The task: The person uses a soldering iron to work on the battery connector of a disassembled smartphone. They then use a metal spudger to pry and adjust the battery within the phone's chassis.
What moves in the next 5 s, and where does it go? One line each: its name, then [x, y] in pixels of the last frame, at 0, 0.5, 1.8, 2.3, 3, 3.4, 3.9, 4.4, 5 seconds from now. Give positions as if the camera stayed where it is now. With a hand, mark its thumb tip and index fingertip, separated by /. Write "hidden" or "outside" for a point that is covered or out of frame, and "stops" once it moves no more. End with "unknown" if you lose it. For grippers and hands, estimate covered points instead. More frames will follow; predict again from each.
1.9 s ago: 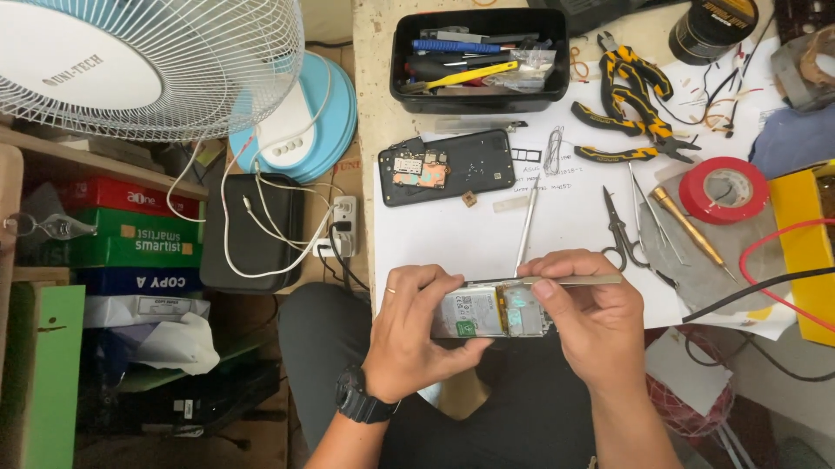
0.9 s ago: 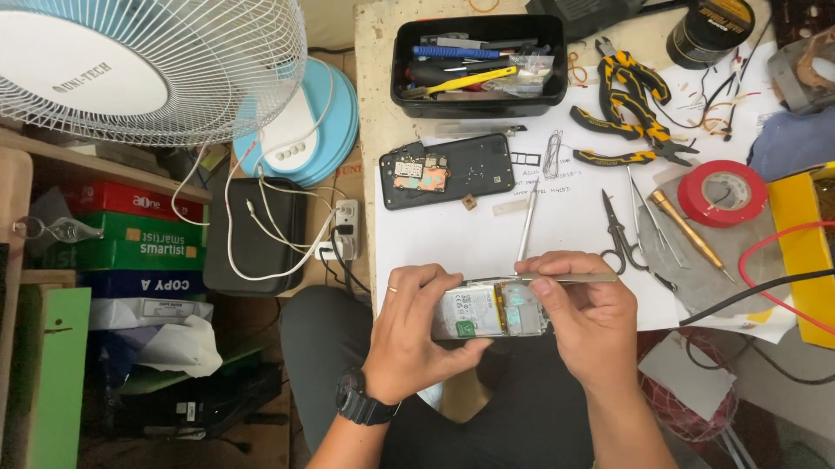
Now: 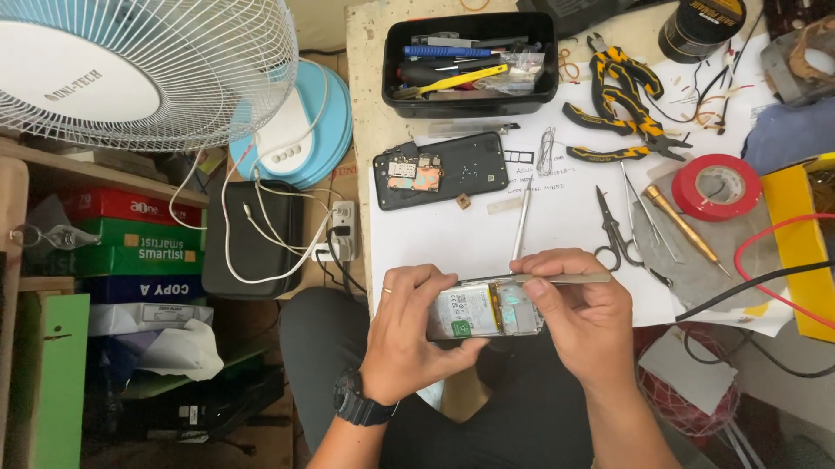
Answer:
flat metal spudger: [560, 279] [558, 276] [558, 273] [559, 273] [565, 279] [562, 291] [593, 257] hidden hidden
silver pen-shaped craft knife: [522, 223] [522, 223] [522, 223] [522, 223] [522, 223] [522, 223] [522, 223] [522, 223] [539, 240]
right hand: [533, 280]/[536, 276] [530, 279]/[535, 274] [532, 275]/[533, 271] [531, 275]/[534, 272] [535, 281]/[537, 276] [533, 293]/[536, 283] [576, 252]/[574, 254] [549, 224]/[556, 213] [574, 218]/[552, 199]

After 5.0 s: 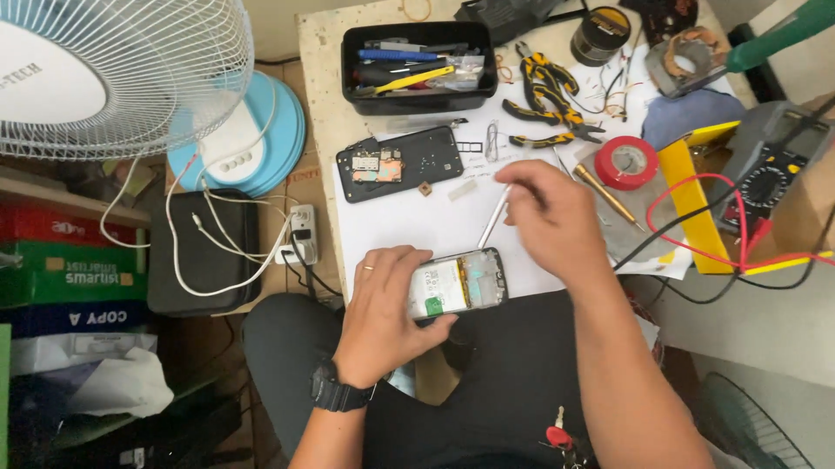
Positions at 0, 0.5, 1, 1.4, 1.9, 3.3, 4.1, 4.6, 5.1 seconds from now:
silver pen-shaped craft knife: [496, 215] [541, 232] [538, 233] [533, 238] [533, 238] [535, 246] [522, 242] stops
right hand: [522, 194]/[503, 179] [512, 236]/[499, 231] [498, 253]/[516, 233] [496, 254]/[515, 239] [495, 253]/[513, 239] [492, 253]/[507, 246] [487, 253]/[496, 245] stops

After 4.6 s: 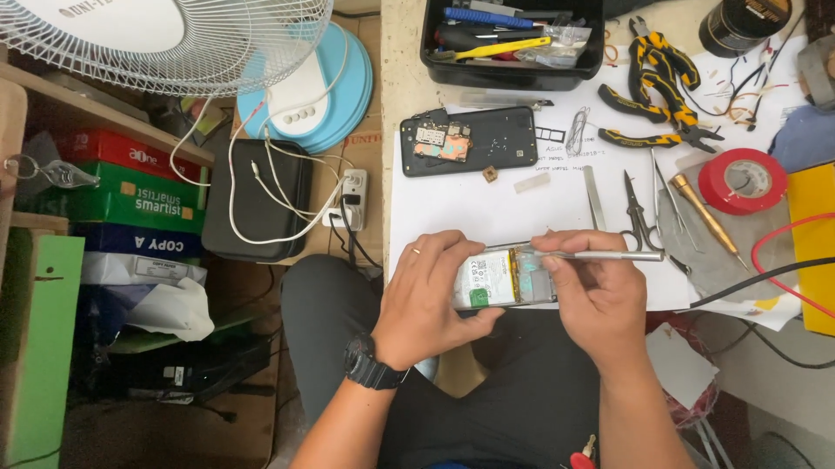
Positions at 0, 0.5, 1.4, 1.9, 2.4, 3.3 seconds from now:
right hand: [550, 257]/[561, 252] [550, 256]/[563, 251] [552, 254]/[562, 249] [565, 254]/[579, 241] [560, 255]/[575, 243] [561, 253]/[572, 241]

